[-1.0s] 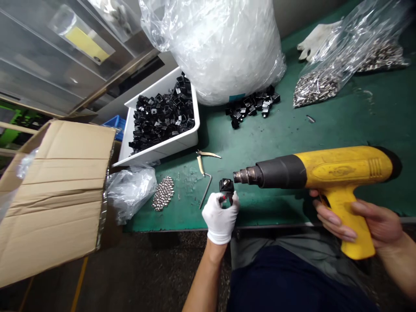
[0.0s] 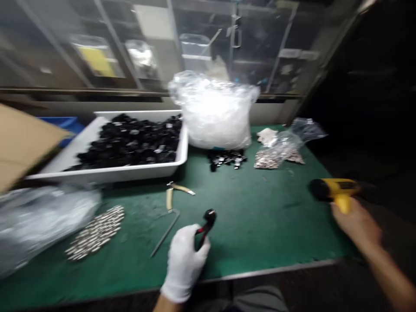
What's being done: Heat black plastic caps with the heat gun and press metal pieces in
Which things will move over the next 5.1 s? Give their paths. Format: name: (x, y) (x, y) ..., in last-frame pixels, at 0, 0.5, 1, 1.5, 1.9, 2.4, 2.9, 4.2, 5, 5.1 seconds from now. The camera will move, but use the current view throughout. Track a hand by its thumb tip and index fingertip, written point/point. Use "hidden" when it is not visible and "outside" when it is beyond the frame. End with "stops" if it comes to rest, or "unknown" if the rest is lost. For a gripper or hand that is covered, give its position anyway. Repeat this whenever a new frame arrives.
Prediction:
yellow heat gun: (307, 206) (329, 194) stops
red and black pliers: (203, 234) (195, 232) (219, 242) (240, 233) (246, 242) (247, 250) (246, 252) (250, 267) (249, 276) (250, 276)
metal hex key: (167, 231) (167, 231) (167, 231) (169, 227) (174, 224) (208, 238) (211, 241) (225, 254) (228, 260) (229, 260)
black plastic cap: (210, 216) (194, 209) (218, 219) (233, 214) (233, 224) (231, 234) (231, 237) (234, 246) (237, 252) (238, 253)
small metal insert: (211, 212) (195, 205) (218, 215) (231, 212) (230, 221) (226, 232) (226, 235) (231, 247) (233, 253) (234, 254)
left hand: (200, 237)/(196, 229) (201, 235)/(194, 224) (230, 250)/(216, 223) (168, 242)/(168, 230) (168, 238)/(172, 230) (205, 253)/(207, 255) (206, 255)/(210, 256) (218, 267)/(225, 279) (225, 267)/(228, 284) (225, 267)/(229, 284)

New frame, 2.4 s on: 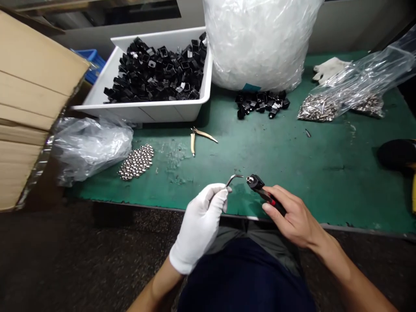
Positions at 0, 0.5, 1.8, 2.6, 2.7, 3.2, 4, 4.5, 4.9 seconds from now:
red and black pliers: (271, 199) (270, 202) (272, 214) (268, 220) (269, 220) (269, 223) (266, 226) stops
metal hex key: (230, 181) (232, 185) (245, 198) (247, 203) stops
black plastic cap: (255, 182) (254, 185) (257, 193) (258, 199) stops
small metal insert: (250, 179) (249, 183) (252, 194) (254, 198) stops
left hand: (226, 193)/(229, 195) (228, 195)/(232, 197) (239, 207)/(244, 217) (246, 208)/(247, 221) (246, 209)/(247, 222) (247, 212)/(250, 224) (245, 212)/(249, 221) stops
right hand: (266, 207)/(259, 192) (266, 208)/(260, 195) (264, 222)/(265, 227) (266, 244)/(264, 237) (266, 244)/(264, 238) (263, 249)/(261, 241) (258, 250)/(259, 241) (257, 251)/(256, 241) (255, 251)/(255, 241)

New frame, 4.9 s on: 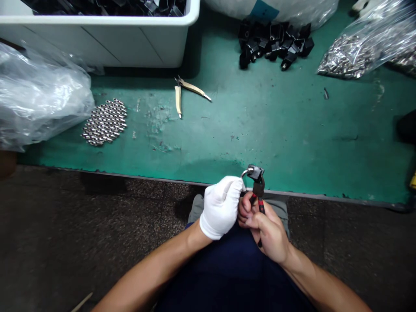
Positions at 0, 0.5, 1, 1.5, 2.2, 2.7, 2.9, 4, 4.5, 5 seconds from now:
red and black pliers: (258, 198) (257, 196) (265, 196) (276, 200) (285, 199) (287, 186) (290, 186) (288, 189) (283, 192) (270, 189)
metal hex key: (242, 176) (243, 174) (246, 175) (250, 177) (254, 174) (255, 163) (256, 160) (254, 162) (241, 158) (231, 164)
black plastic cap: (255, 172) (255, 171) (258, 172) (262, 178) (265, 182) (266, 172) (270, 170) (271, 169) (265, 170) (254, 168)
small metal insert: (250, 170) (250, 169) (252, 171) (257, 175) (261, 176) (262, 165) (264, 162) (264, 162) (248, 153) (232, 154)
left hand: (238, 183)/(242, 193) (238, 182)/(244, 191) (242, 184)/(245, 195) (249, 183)/(246, 198) (255, 181)/(243, 185) (256, 168)/(245, 167) (257, 167)/(246, 167) (253, 166)/(254, 184) (240, 161)/(243, 175) (227, 168)/(217, 185)
right hand: (247, 222)/(248, 212) (245, 223)/(245, 213) (256, 212)/(257, 212) (273, 210)/(273, 213) (289, 209)/(296, 213) (292, 196)/(301, 197) (295, 198)/(301, 198) (287, 206)/(280, 203) (279, 203)/(271, 201) (267, 200)/(260, 197)

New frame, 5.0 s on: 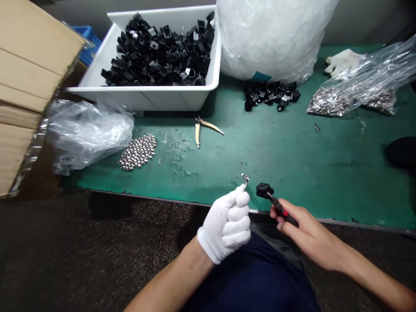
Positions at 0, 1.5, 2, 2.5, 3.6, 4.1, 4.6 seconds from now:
red and black pliers: (281, 210) (246, 105) (239, 120) (256, 144) (257, 144) (258, 143) (254, 137)
metal hex key: (245, 186) hidden (152, 204) (98, 187) hidden hidden (167, 156)
black plastic cap: (264, 190) (219, 58) hidden hidden hidden hidden hidden
small metal insert: (246, 178) hidden (170, 187) (114, 179) hidden hidden hidden
right hand: (279, 221)/(272, 218) (226, 116)/(218, 122) (240, 129)/(240, 124) (255, 152)/(256, 142) (257, 150)/(258, 139) (255, 151)/(256, 139) (253, 141)/(256, 133)

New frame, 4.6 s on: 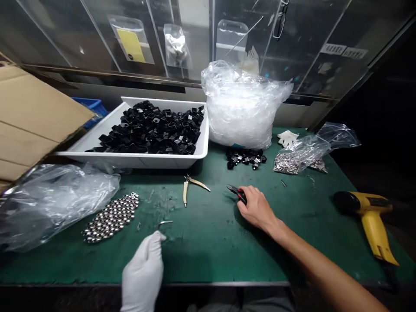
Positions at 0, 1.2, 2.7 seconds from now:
red and black pliers: (239, 194) (244, 173) (258, 225)
metal hex key: (160, 225) (175, 228) (174, 224)
black plastic cap: hidden (233, 169) (263, 204)
left hand: (163, 239)/(166, 236) (177, 238)/(178, 232) (261, 255)/(243, 222)
right hand: (239, 199)/(241, 190) (244, 178)/(247, 173) (269, 231)/(254, 229)

